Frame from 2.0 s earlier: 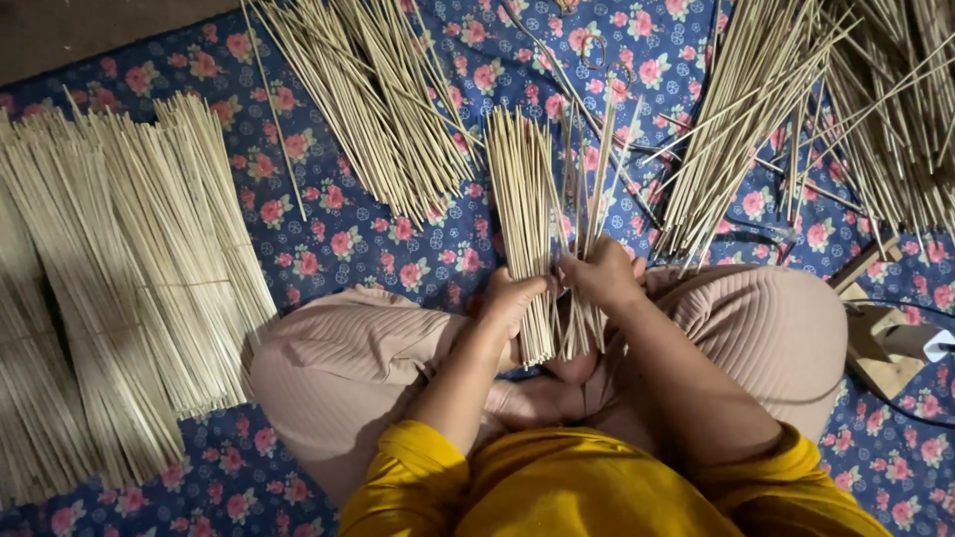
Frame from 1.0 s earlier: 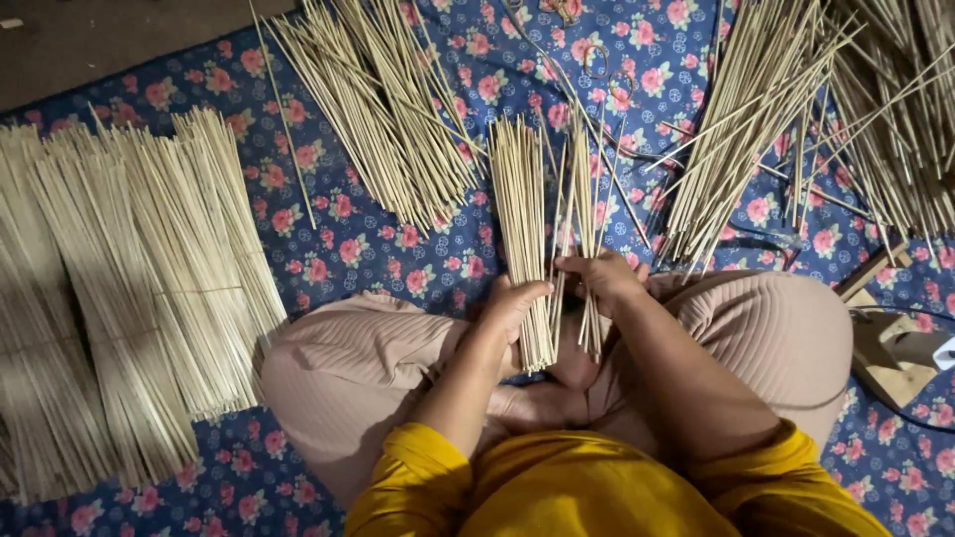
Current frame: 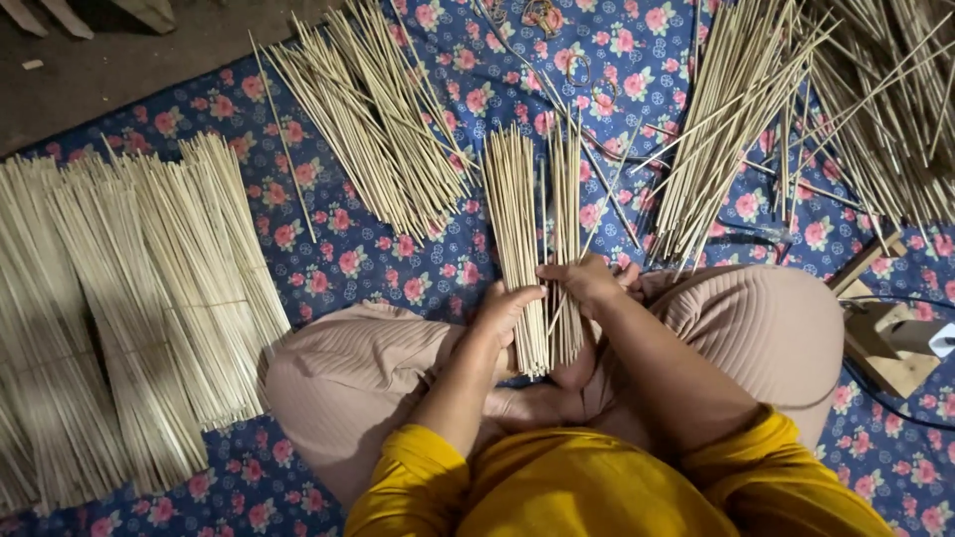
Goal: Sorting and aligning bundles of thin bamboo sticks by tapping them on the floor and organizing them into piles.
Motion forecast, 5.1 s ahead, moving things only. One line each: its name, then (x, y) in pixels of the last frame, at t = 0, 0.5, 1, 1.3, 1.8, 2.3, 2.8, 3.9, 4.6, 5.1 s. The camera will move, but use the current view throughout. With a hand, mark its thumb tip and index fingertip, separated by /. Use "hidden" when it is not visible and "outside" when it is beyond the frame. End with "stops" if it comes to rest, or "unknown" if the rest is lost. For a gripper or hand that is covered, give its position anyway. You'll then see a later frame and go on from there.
handful of thin bamboo sticks: (567, 243) (571, 244) (585, 249) (584, 254) (577, 256) stops
left hand: (529, 296)/(515, 289) (538, 299)/(519, 289) (542, 303)/(518, 295) (554, 301)/(506, 284) (535, 298)/(520, 293) (528, 299)/(518, 293) (532, 298)/(516, 291) (537, 293)/(523, 284) (529, 294)/(519, 287) (521, 291)/(508, 281)
right hand: (557, 264)/(567, 265) (556, 270)/(565, 263) (583, 273)/(590, 270) (580, 272)/(588, 269) (571, 272)/(579, 271) (572, 271)/(579, 270) (567, 274)/(579, 271) (560, 277)/(575, 278) (572, 275)/(590, 273) (550, 281)/(558, 278)

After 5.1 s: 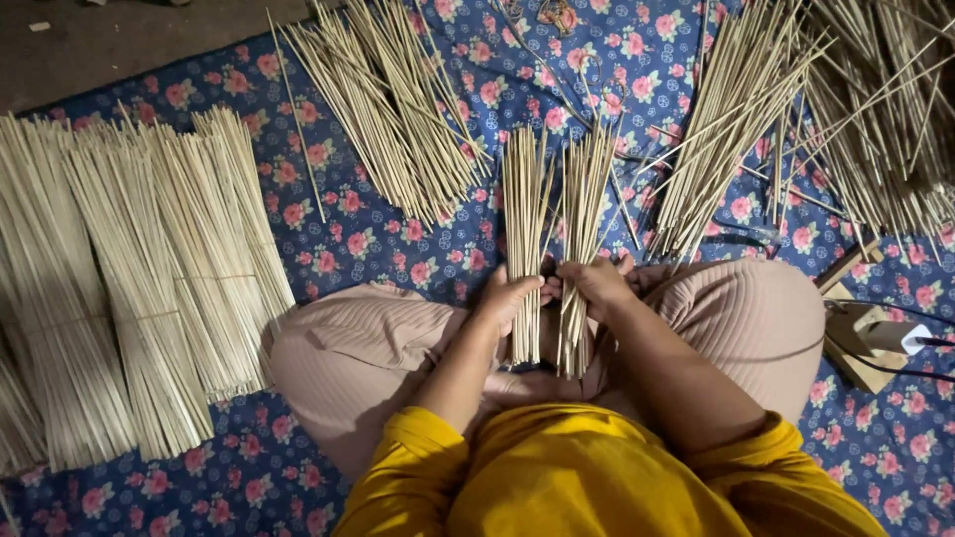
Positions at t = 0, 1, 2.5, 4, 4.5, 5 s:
bundle of thin bamboo sticks: (524, 246) (530, 251) (519, 248) hidden hidden (231, 231)
large bunch of bamboo sticks: (391, 113) (391, 113) (391, 113) (391, 113) (406, 84) (385, 89)
single bamboo stick: (297, 116) (297, 116) (297, 116) (294, 85) hidden hidden
right hand: (555, 270)/(562, 268) (552, 261)/(563, 262) (559, 265)/(572, 265) (309, 207)/(306, 189) (407, 109)/(462, 71) (386, 176)/(369, 92)

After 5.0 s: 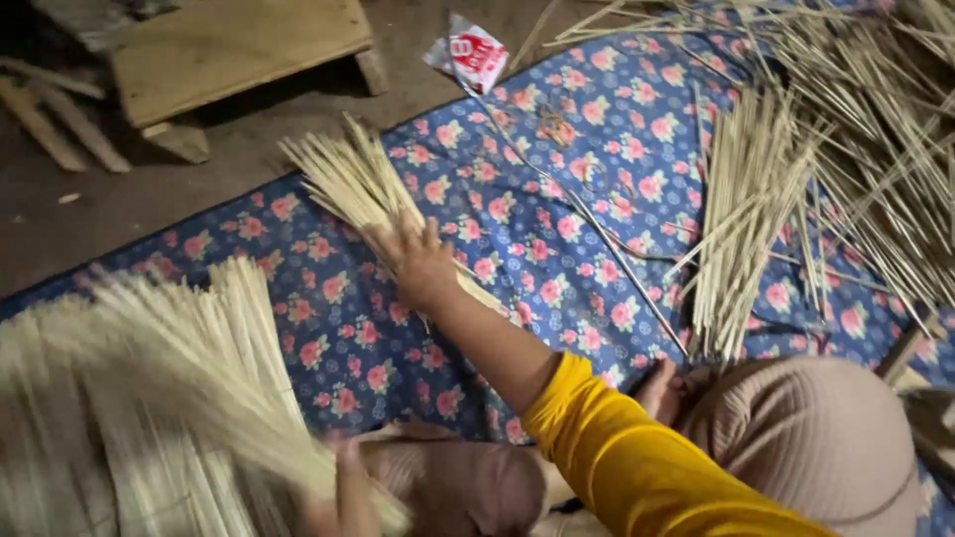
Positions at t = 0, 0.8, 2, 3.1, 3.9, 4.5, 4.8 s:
bundle of thin bamboo sticks: (246, 403) (327, 258) hidden hidden hidden hidden hidden
large bunch of bamboo sticks: (395, 224) (385, 246) (368, 256) stops
loose bunch of bamboo sticks: (746, 221) (746, 221) (745, 209) (773, 237) (598, 244) (638, 360) (622, 297)
left hand: (350, 400)/(341, 396) (357, 293)/(344, 291) (705, 233)/(685, 223) (692, 241)/(681, 230) (639, 299)/(622, 297) (566, 308)/(597, 305) (591, 381)/(570, 367)
right hand: (401, 305)/(380, 228) (431, 286)/(439, 236) (745, 225)/(749, 231) (800, 215)/(795, 219) (638, 361)/(665, 296) (578, 377)/(596, 300) (572, 341)/(597, 277)

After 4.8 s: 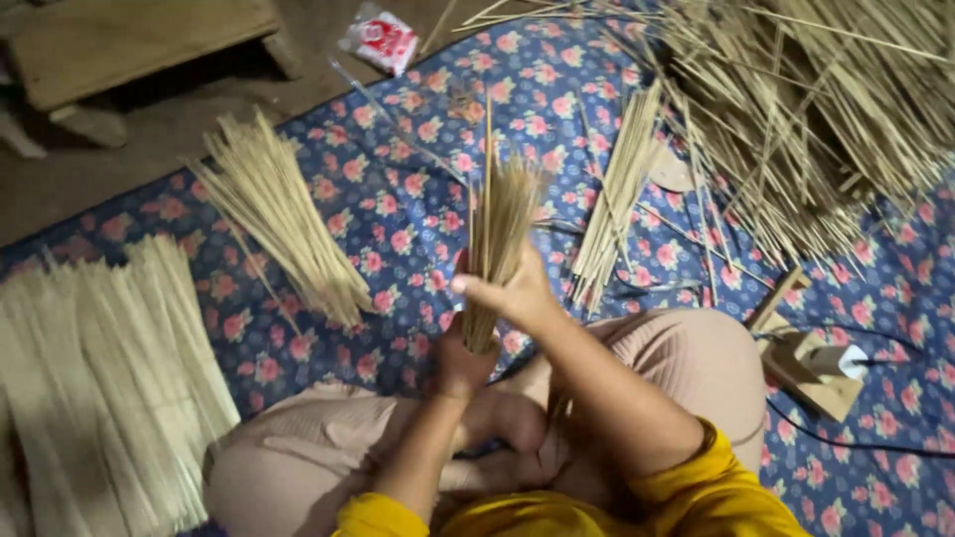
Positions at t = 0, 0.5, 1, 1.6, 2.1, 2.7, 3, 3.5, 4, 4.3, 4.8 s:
loose bunch of bamboo sticks: (495, 246) (439, 303) (434, 305) (422, 310) stops
handful of thin bamboo sticks: hidden hidden hidden (498, 266) (497, 283) (490, 278) (489, 286) (491, 285) (486, 288) (485, 281) (490, 279)
left hand: (496, 335)/(479, 325) (495, 340)/(495, 340) (495, 327)/(476, 332) (486, 335)/(473, 335) (486, 342)/(468, 341) (486, 338)/(474, 339) (486, 337)/(469, 339) (469, 345)/(454, 346) (476, 340)/(461, 341) stops
right hand: (455, 289)/(478, 232) (452, 294)/(463, 295) (471, 316)/(478, 319) (484, 284)/(493, 287) (476, 314)/(482, 314) (477, 301)/(483, 305) (474, 308)/(484, 308) (477, 317)/(490, 316) (480, 310)/(489, 310) (477, 301)/(482, 304) (480, 308)/(486, 299)

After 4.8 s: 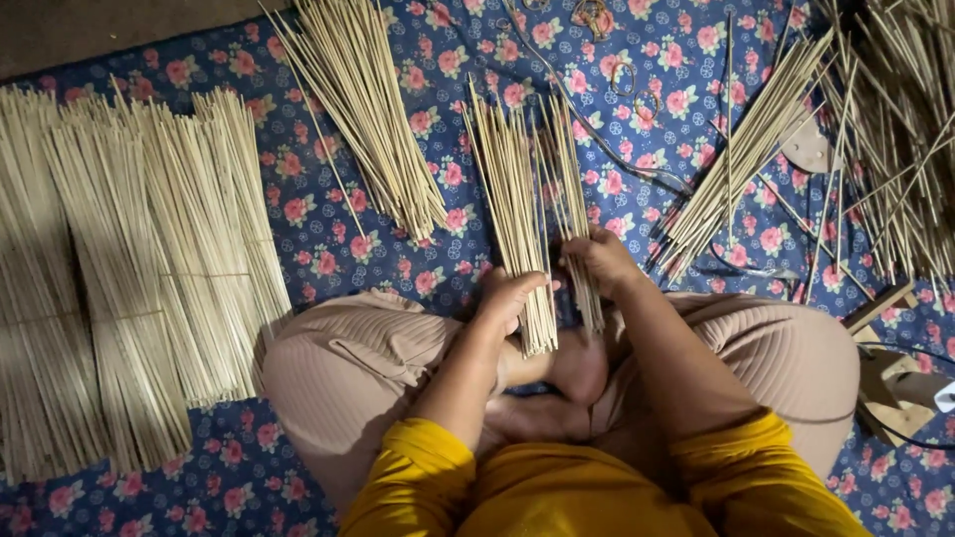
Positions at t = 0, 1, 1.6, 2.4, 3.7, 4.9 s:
handful of thin bamboo sticks: (575, 218) (567, 220) (569, 219) (570, 221) (567, 218) (743, 211)
left hand: (558, 278)/(533, 275) (539, 274)/(523, 275) (543, 275)/(522, 276) (546, 267)/(535, 266) (543, 267)/(527, 264) (717, 199)/(691, 187)
right hand: (557, 247)/(563, 239) (550, 248)/(559, 235) (547, 245)/(557, 236) (555, 242)/(563, 235) (544, 242)/(554, 231) (706, 219)/(713, 219)

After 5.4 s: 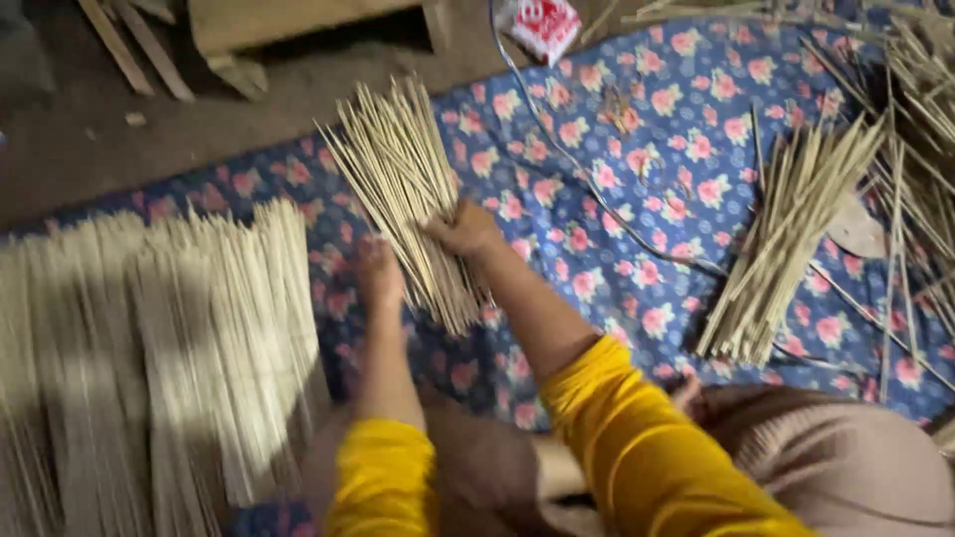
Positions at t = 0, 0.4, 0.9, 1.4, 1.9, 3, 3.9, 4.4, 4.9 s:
large bunch of bamboo sticks: (415, 206) (433, 244) (538, 401) (477, 426) (375, 532) (356, 456) outside outside outside
left hand: (386, 240)/(373, 238) (444, 244)/(433, 247) (588, 413)/(492, 286) (464, 477)/(411, 400) outside/(317, 531) (377, 491)/(327, 434) outside/(489, 492) (518, 524)/(529, 469) outside
right hand: (424, 221)/(452, 215) (431, 276)/(453, 255) (567, 281)/(472, 287) (478, 458)/(463, 364) outside/(335, 519) (548, 343)/(536, 332) (473, 435)/(484, 390) (509, 416)/(500, 383) (532, 449)/(479, 382)

